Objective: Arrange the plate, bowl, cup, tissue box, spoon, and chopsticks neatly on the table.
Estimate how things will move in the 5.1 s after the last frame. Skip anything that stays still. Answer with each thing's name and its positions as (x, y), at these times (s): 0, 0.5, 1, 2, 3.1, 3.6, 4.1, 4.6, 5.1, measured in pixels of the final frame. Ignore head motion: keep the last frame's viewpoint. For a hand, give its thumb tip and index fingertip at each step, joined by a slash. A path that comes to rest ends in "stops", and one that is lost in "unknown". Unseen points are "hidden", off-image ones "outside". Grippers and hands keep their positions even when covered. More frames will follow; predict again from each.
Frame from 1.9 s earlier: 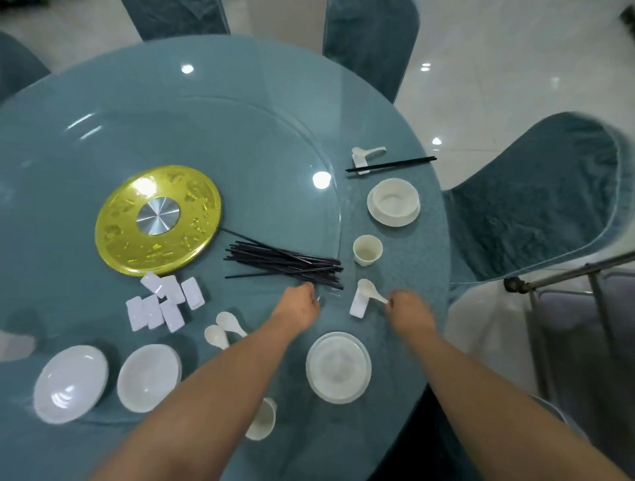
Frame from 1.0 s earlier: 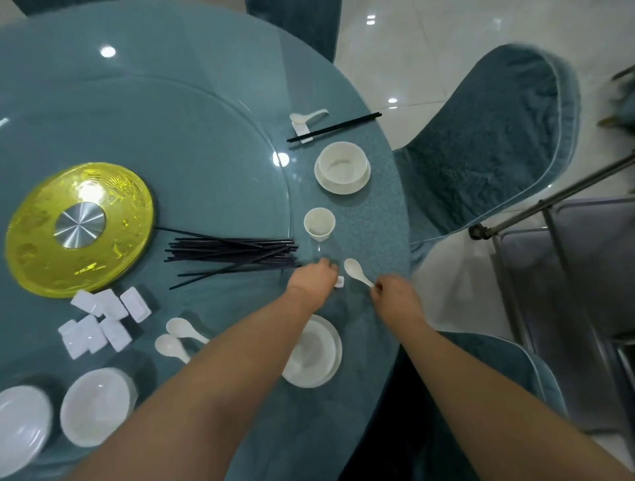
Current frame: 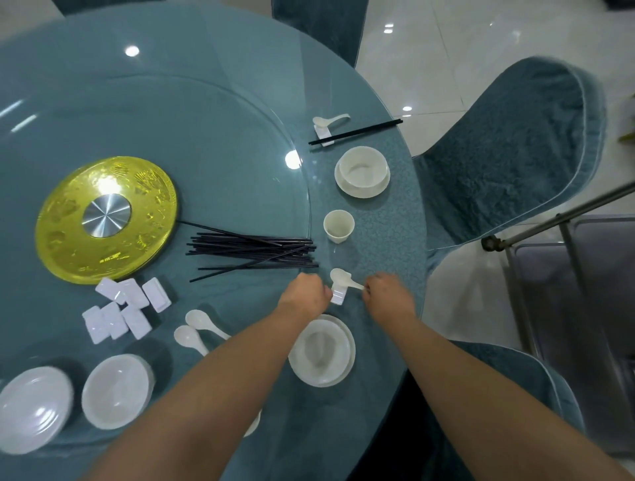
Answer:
pair of black chopsticks: hidden hidden (260, 264) (229, 299) (294, 289) (353, 300) (365, 304) (365, 305) (367, 299)
left hand: (321, 288)/(314, 300) (275, 294)/(274, 303) (210, 302)/(210, 314) (189, 289)/(200, 291) (265, 287)/(268, 296) (264, 286)/(272, 287) (272, 292)/(280, 292) (259, 311)/(266, 314) (173, 415)/(183, 412)
right hand: (368, 284)/(369, 291) (341, 275)/(344, 274) (267, 277)/(259, 268) (215, 308)/(221, 310) (294, 305)/(296, 305) (358, 303)/(350, 295) (366, 308)/(361, 301) (358, 311)/(351, 305) (283, 383)/(286, 404)

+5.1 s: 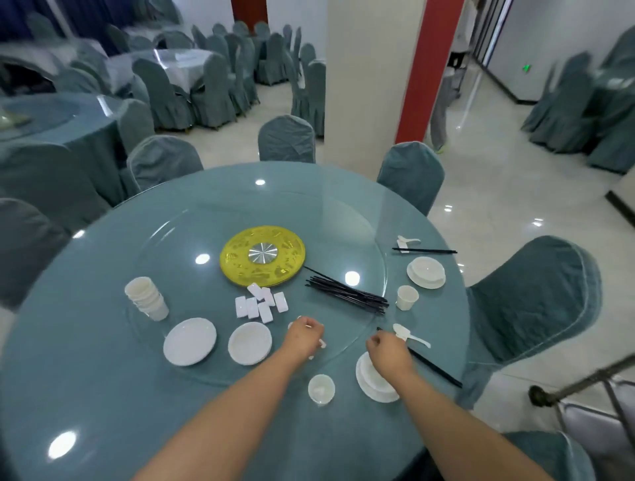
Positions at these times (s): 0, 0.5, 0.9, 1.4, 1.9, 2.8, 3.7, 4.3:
left hand: (318, 329)/(321, 331) (242, 403)/(247, 402) outside outside outside outside outside (129, 319)/(141, 319)
right hand: (374, 342)/(374, 352) (297, 399)/(291, 405) outside outside outside outside (32, 390)/(27, 387) (147, 350)/(136, 347)

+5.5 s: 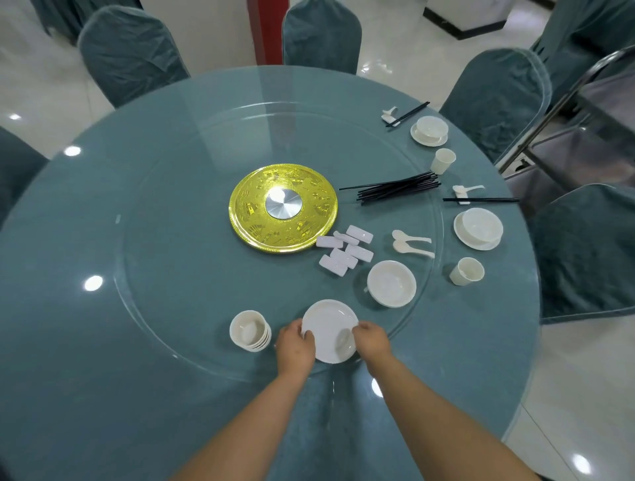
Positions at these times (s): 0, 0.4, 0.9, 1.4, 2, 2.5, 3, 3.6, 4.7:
white plate: (330, 331) (343, 337) (403, 378) (424, 397) stops
white bowl: (391, 284) (391, 284) (391, 284) (391, 284) (391, 284) (392, 283) (392, 287) (394, 290) (424, 396)
left hand: (307, 335)/(310, 330) (313, 340)/(314, 337) (374, 372)/(377, 369) (395, 386)/(398, 394) (374, 320)/(373, 312) (374, 295)/(380, 283) (367, 291)/(365, 280) (372, 290)/(368, 289) (394, 388)/(392, 405)
right hand: (358, 332)/(354, 328) (371, 341)/(368, 348) (436, 397)/(429, 395) (453, 422)/(448, 431) (440, 341)/(436, 342) (415, 302)/(405, 293) (415, 296)/(411, 301) (420, 294)/(418, 295) (454, 410)/(447, 418)

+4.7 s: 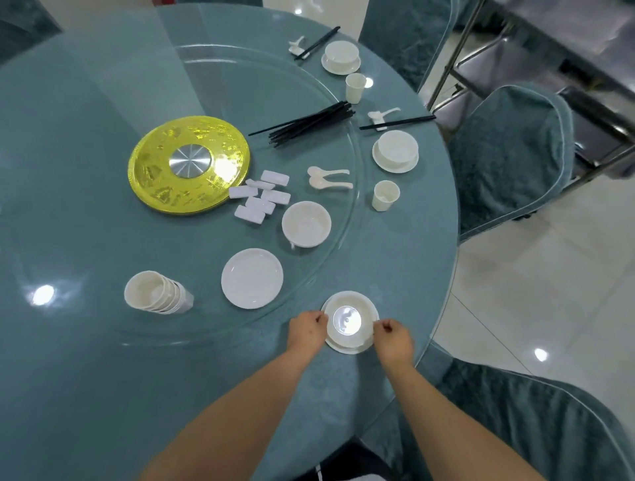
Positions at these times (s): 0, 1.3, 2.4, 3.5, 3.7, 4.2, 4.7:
white paper cup: (147, 291) (156, 286) (256, 301) (290, 344) stops
left hand: (321, 318)/(320, 332) (154, 304)/(147, 271) (264, 316)/(245, 285) (227, 340)/(230, 330) (218, 348)/(216, 317) (189, 355)/(189, 324) (161, 360)/(143, 334)
right hand: (379, 324)/(374, 333) (216, 286)/(224, 306) (273, 316)/(261, 306) (310, 320)/(302, 315) (301, 311)/(295, 312) (281, 307)/(273, 310) (287, 298)/(277, 306)

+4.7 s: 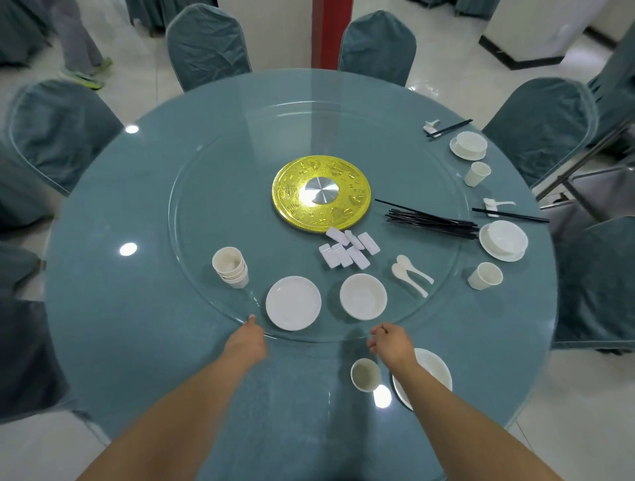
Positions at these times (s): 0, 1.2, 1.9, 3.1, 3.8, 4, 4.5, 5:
small white rectangular utensil rest: (328, 256) (303, 249) hidden (469, 338) stops
left hand: (259, 342)/(250, 314) (302, 264)/(297, 241) (321, 268)/(308, 246) (461, 344)/(457, 339) (458, 335)/(455, 343) (453, 334)/(457, 338) (412, 296)/(414, 307) (322, 264)/(327, 269)
right hand: (382, 333)/(371, 337) (364, 276)/(354, 277) (338, 268)/(332, 278) (484, 347)/(481, 347) (475, 341)/(471, 338) (472, 340)/(469, 339) (448, 292)/(445, 294) (359, 277)/(360, 283)

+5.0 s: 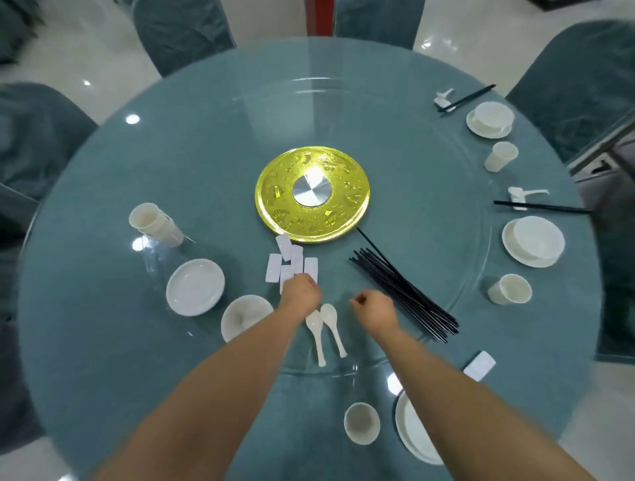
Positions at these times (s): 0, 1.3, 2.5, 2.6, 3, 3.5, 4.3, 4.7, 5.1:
white ceramic spoon: (332, 323) (405, 333) (484, 359) (484, 359) (491, 364) stops
pair of black chopsticks: hidden hidden hidden hidden (402, 276) (396, 275) (370, 288) (361, 346) (389, 373)
left hand: (308, 289)/(312, 298) (370, 324)/(374, 337) (423, 327)/(430, 338) (417, 325)/(424, 336) (380, 304)/(383, 316) (356, 305)/(361, 315) (360, 306)/(364, 317) (357, 336)/(360, 345) (380, 356)/(384, 364)
right hand: (353, 301)/(355, 308) (423, 356)/(416, 361) (516, 372)/(506, 369) (509, 357)/(503, 358) (425, 303)/(428, 302) (422, 304)/(420, 302) (388, 325)/(400, 334) (386, 389)/(397, 403) (425, 430)/(426, 443)

